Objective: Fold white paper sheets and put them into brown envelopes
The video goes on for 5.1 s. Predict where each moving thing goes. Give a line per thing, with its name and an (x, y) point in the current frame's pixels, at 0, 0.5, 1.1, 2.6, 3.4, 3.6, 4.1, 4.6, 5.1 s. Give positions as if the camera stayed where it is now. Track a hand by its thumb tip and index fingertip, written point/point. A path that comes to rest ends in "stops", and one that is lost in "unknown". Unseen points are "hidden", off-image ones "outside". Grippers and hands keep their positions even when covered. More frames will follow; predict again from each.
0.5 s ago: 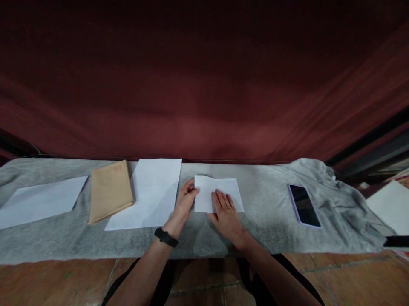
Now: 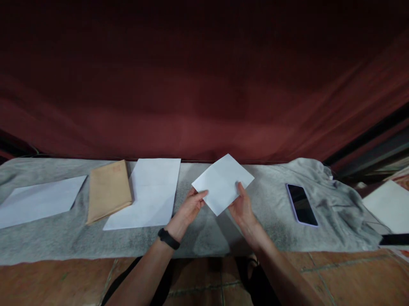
folded white paper sheet: (222, 184) (211, 194) (214, 195) (212, 197) stops
right hand: (238, 183)/(231, 181) (233, 198)/(233, 192) (236, 200)/(234, 195) (213, 197)/(213, 186) (225, 194)/(226, 184) (217, 198)/(217, 187) (216, 205)/(212, 193) (221, 199)/(226, 186) (232, 199)/(235, 187)

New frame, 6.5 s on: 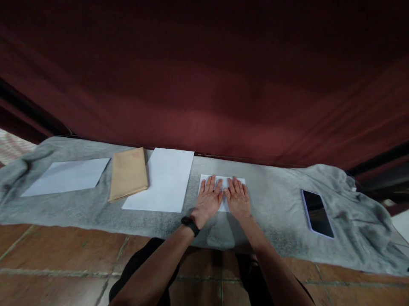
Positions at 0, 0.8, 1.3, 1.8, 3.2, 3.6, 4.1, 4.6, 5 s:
folded white paper sheet: (222, 194) (222, 194) (224, 194) (224, 193) (223, 193) (222, 193) (224, 193) (225, 193) (237, 181)
left hand: (222, 193)/(222, 181) (223, 194)/(221, 181) (218, 193)/(212, 180) (213, 195)/(208, 181) (223, 195)/(224, 184) (217, 189)/(215, 177) (214, 188)/(206, 176) (213, 188)/(206, 176) (237, 204)/(234, 180)
right hand: (227, 191)/(229, 180) (240, 197)/(244, 186) (231, 209)/(234, 194) (237, 209)/(242, 194) (225, 194)/(224, 184) (228, 190)/(232, 180) (240, 191)/(245, 182) (244, 194)/(243, 195) (257, 178)/(256, 183)

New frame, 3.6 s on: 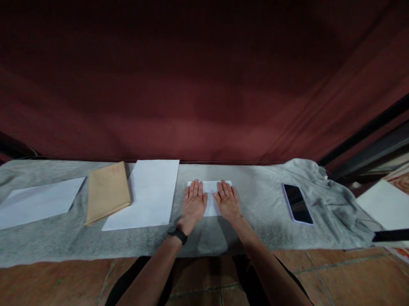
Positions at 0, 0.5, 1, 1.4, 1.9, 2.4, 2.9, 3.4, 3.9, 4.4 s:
folded white paper sheet: (210, 198) (211, 197) (213, 198) (221, 184) (202, 183) (211, 197) stops
left hand: (204, 195)/(201, 183) (201, 195)/(193, 184) (201, 194)/(193, 184) (223, 207)/(218, 183) (198, 188)/(204, 185) (221, 214)/(224, 226) (215, 207)/(208, 193) (215, 205)/(207, 191) (206, 201)/(207, 189) (206, 200)/(200, 188)
right hand: (216, 195)/(219, 184) (227, 193)/(231, 184) (231, 196)/(231, 197) (239, 179)/(238, 184) (227, 185)/(224, 186) (229, 195)/(228, 195) (228, 197)/(226, 193) (231, 196)/(231, 185) (211, 198)/(209, 189) (215, 198)/(217, 186)

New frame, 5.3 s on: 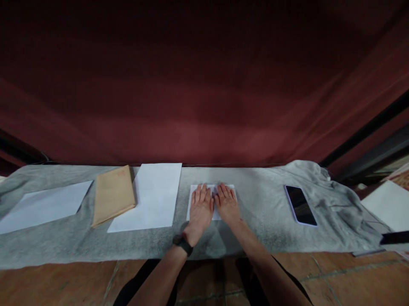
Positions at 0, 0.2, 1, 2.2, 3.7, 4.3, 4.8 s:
left hand: (209, 201)/(208, 190) (211, 199)/(210, 188) (212, 203)/(210, 190) (209, 204)/(210, 191) (207, 209)/(200, 196) (209, 205)/(205, 192) (211, 202)/(211, 191)
right hand: (218, 197)/(217, 188) (217, 194)/(214, 186) (217, 192)/(212, 186) (213, 202)/(213, 192) (223, 210)/(227, 195) (224, 204)/(226, 193) (214, 201)/(215, 191)

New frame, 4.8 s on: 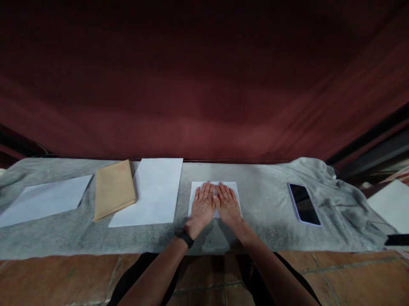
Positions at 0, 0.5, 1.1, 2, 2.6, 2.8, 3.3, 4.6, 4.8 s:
left hand: (212, 198)/(213, 187) (209, 196)/(205, 184) (203, 197)/(194, 185) (212, 210)/(208, 194) (208, 208)/(204, 194) (209, 209)/(204, 194) (208, 209)/(203, 194) (215, 197)/(212, 187) (219, 197)/(213, 187)
right hand: (216, 197)/(216, 187) (218, 196)/(222, 184) (226, 197)/(232, 184) (222, 208)/(225, 193) (228, 206)/(233, 192) (231, 204)/(237, 190) (218, 207)/(221, 194) (219, 198)/(217, 187) (218, 198)/(217, 187)

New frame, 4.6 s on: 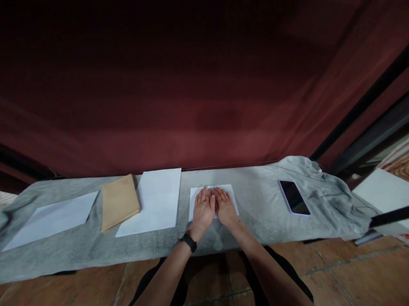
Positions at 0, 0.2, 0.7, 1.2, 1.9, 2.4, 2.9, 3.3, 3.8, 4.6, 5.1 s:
left hand: (212, 199)/(209, 191) (216, 199)/(210, 191) (206, 200)/(199, 190) (211, 207)/(210, 194) (211, 207)/(206, 195) (210, 207)/(204, 195) (213, 207)/(213, 196) (214, 200)/(213, 190) (212, 199)/(211, 188) (202, 202)/(197, 192) (210, 211)/(208, 197)
right hand: (216, 201)/(214, 191) (215, 201)/(214, 191) (221, 198)/(225, 187) (217, 203)/(217, 192) (219, 204)/(221, 192) (222, 202)/(225, 191) (216, 205)/(216, 196) (216, 199)/(216, 191) (217, 198)/(218, 188) (224, 199)/(229, 188) (213, 209)/(213, 198)

